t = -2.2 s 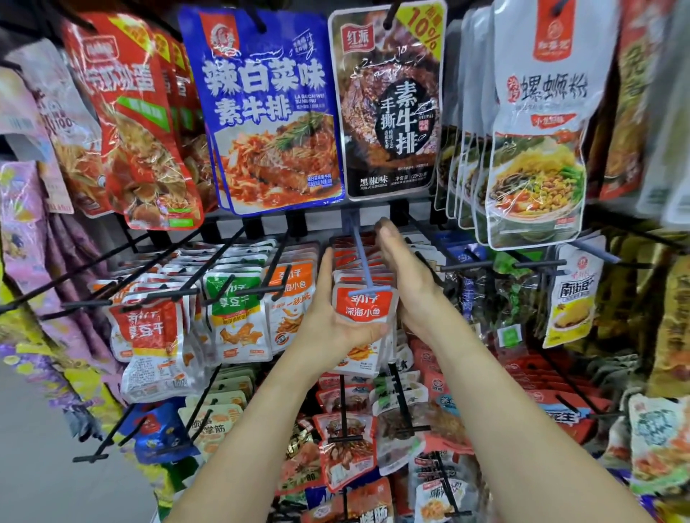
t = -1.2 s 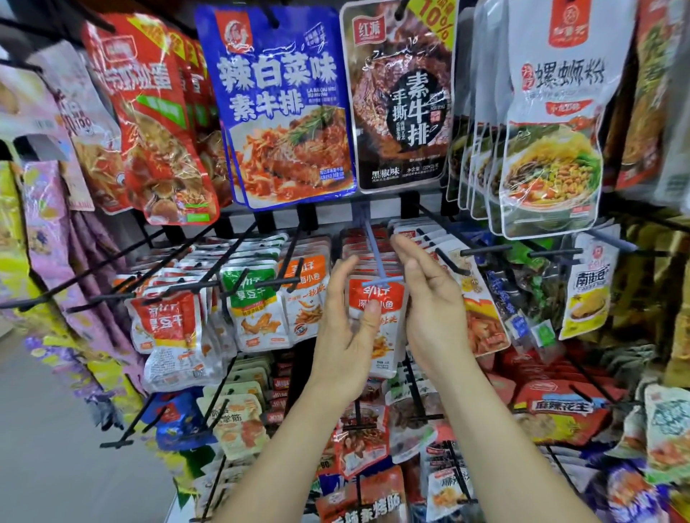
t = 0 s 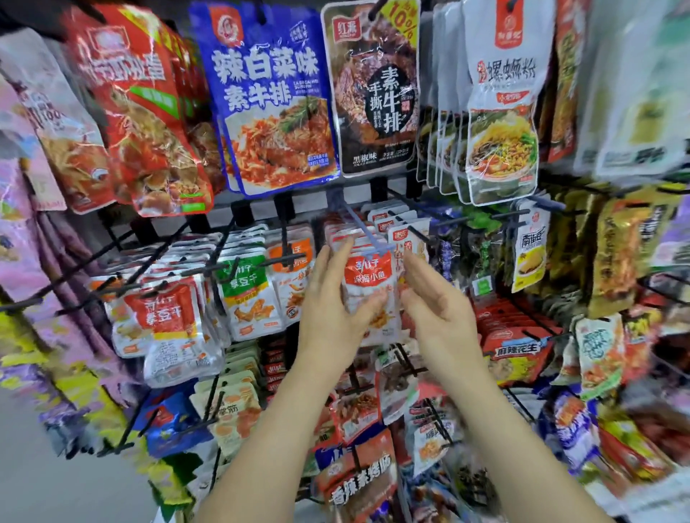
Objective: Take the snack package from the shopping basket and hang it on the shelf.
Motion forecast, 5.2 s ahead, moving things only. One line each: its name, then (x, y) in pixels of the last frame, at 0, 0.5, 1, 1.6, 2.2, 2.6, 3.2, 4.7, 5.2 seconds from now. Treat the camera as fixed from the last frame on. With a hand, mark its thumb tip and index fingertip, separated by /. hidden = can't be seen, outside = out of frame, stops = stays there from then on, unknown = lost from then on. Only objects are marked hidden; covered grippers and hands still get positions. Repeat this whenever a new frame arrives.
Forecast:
left hand: (383, 291)/(351, 234) (423, 382)/(445, 363) outside outside outside outside outside outside outside
right hand: (402, 291)/(402, 251) (539, 390)/(522, 353) outside outside outside outside outside outside outside

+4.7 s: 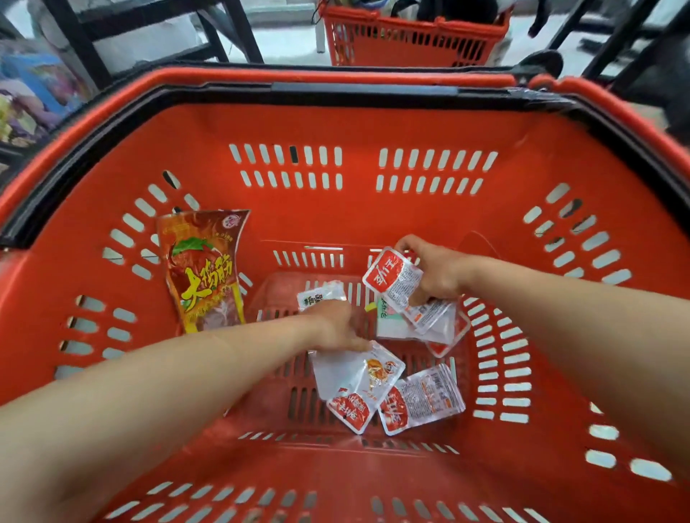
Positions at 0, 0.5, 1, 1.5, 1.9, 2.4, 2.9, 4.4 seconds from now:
red and white fish snack packet: (364, 386) (370, 400) (312, 231) hidden hidden hidden hidden hidden
red and white fish snack packet: (404, 289) (444, 300) (375, 261) hidden hidden hidden hidden hidden
red and white fish snack packet: (448, 334) (487, 344) (398, 307) hidden hidden hidden hidden hidden
translucent white pouch with green label: (403, 322) (445, 337) (327, 299) hidden hidden hidden hidden hidden
left hand: (371, 351)/(359, 329) (373, 369)/(419, 365) (295, 221)/(297, 199) unknown
right hand: (411, 304)/(393, 257) (447, 313)/(423, 267) (346, 264)/(322, 233) unknown

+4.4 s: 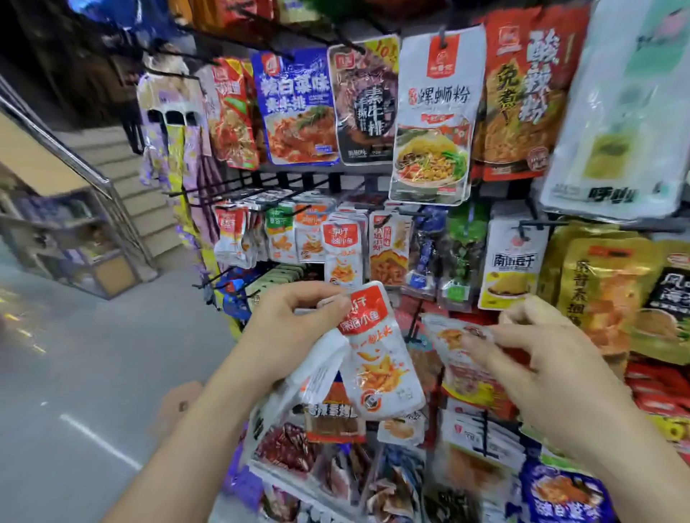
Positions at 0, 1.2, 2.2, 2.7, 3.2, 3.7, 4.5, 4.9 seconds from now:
red and white fish snack packet: (375, 350) (334, 260) (338, 265) (335, 259) (325, 253) (317, 247) (317, 247) hidden
red and white fish snack packet: (464, 361) (366, 312) (372, 322) (375, 326) (367, 320) (342, 293) (331, 286) (349, 257)
red and white fish snack packet: (323, 367) hidden hidden (300, 297) (287, 298) (250, 326) (279, 294) (316, 269)
translucent white pouch with green label: (289, 399) (296, 273) (292, 283) (281, 294) (267, 299) (241, 320) (261, 292) (295, 276)
left hand: (346, 299)/(358, 303) (335, 220)/(333, 219) (334, 223)/(337, 221) (338, 256)/(327, 215) (320, 255)/(320, 231) (299, 298)/(308, 303) (315, 251)/(312, 250) (334, 220)/(330, 215)
right hand: (462, 339)/(477, 373) (349, 238)/(343, 245) (350, 237)/(343, 252) (348, 237)/(360, 257) (365, 261)/(364, 257) (363, 248)/(356, 246) (316, 254)/(312, 251) (338, 227)/(334, 223)

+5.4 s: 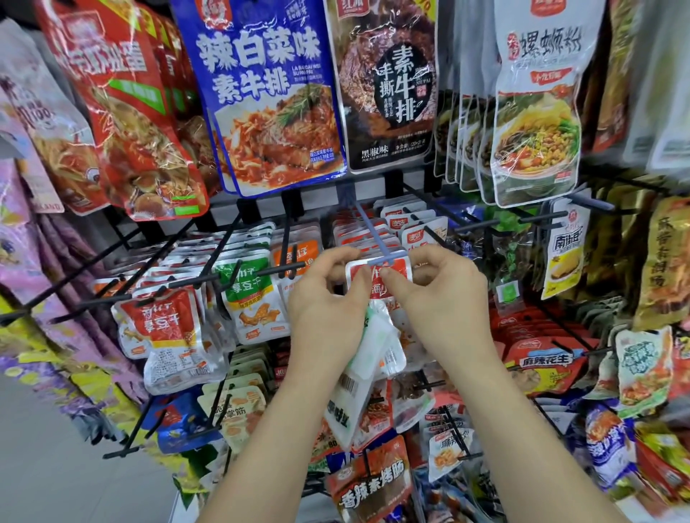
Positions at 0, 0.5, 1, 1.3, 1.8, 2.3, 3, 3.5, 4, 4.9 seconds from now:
red and white fish snack packet: (386, 293) (380, 307) stops
red and white fish snack packet: (391, 347) (372, 382) (446, 358) (439, 377) (503, 439) outside outside outside outside outside
translucent white pouch with green label: (359, 375) (350, 425) (408, 411) (413, 470) (400, 351) outside outside outside (669, 72) (664, 65)
left hand: (366, 263)/(369, 252) (341, 289)/(355, 299) (381, 424)/(396, 320) (353, 369)/(353, 386) (401, 354)/(398, 331) outside outside outside outside outside
right hand: (383, 267)/(395, 272) (394, 295)/(404, 290) (408, 367)/(394, 349) (409, 361)/(394, 395) (514, 394)/(448, 372) outside outside outside outside outside

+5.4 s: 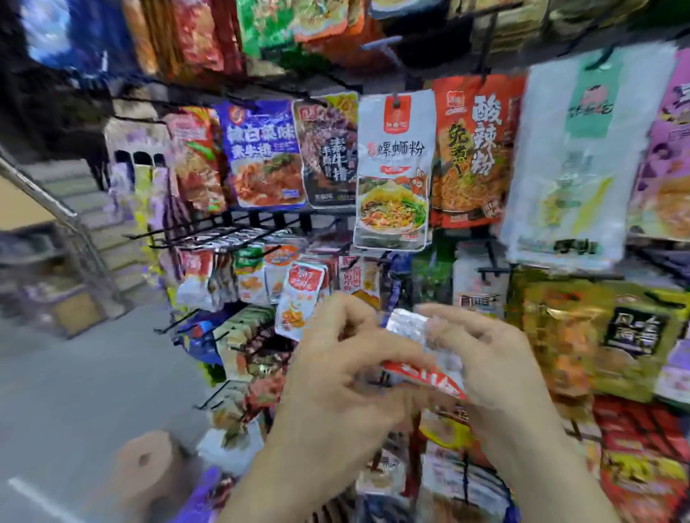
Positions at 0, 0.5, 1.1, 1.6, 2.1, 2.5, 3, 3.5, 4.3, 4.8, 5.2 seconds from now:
red and white fish snack packet: (425, 354) (243, 363) (278, 304) (291, 301) (291, 293) (307, 283) (308, 285) (311, 286) (311, 291) (296, 295) (302, 301)
left hand: (449, 384)/(435, 355) (247, 297)/(263, 332) (293, 265)/(294, 272) (299, 264)/(303, 262) (306, 308)/(287, 256) (319, 299)/(317, 267) (317, 299)/(320, 266) (307, 312)/(311, 259) (306, 247)/(315, 236) (294, 248)/(311, 230) (314, 240)/(326, 235)
right hand: (424, 317)/(410, 318) (263, 325)/(266, 348) (306, 276)/(298, 281) (314, 269)/(310, 278) (292, 295)/(322, 265) (295, 296)/(330, 256) (301, 298)/(331, 259) (302, 293)/(332, 260) (296, 298)/(349, 250) (285, 304)/(323, 241) (272, 293)/(316, 233)

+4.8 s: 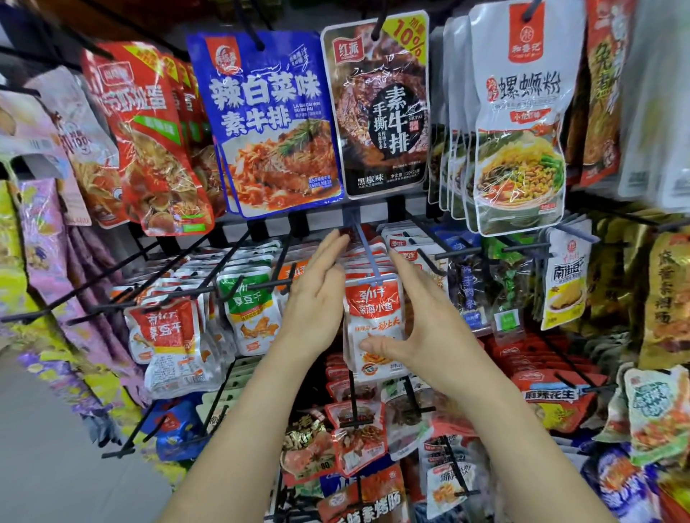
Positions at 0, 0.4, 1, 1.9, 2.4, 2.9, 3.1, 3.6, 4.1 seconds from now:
left hand: (337, 261)/(349, 232) (351, 245)/(351, 235) (354, 254)/(355, 227) (399, 411)/(405, 363) outside unknown
right hand: (357, 345)/(389, 242) (338, 335)/(360, 234) (340, 338)/(350, 238) (469, 415)/(466, 354) unknown

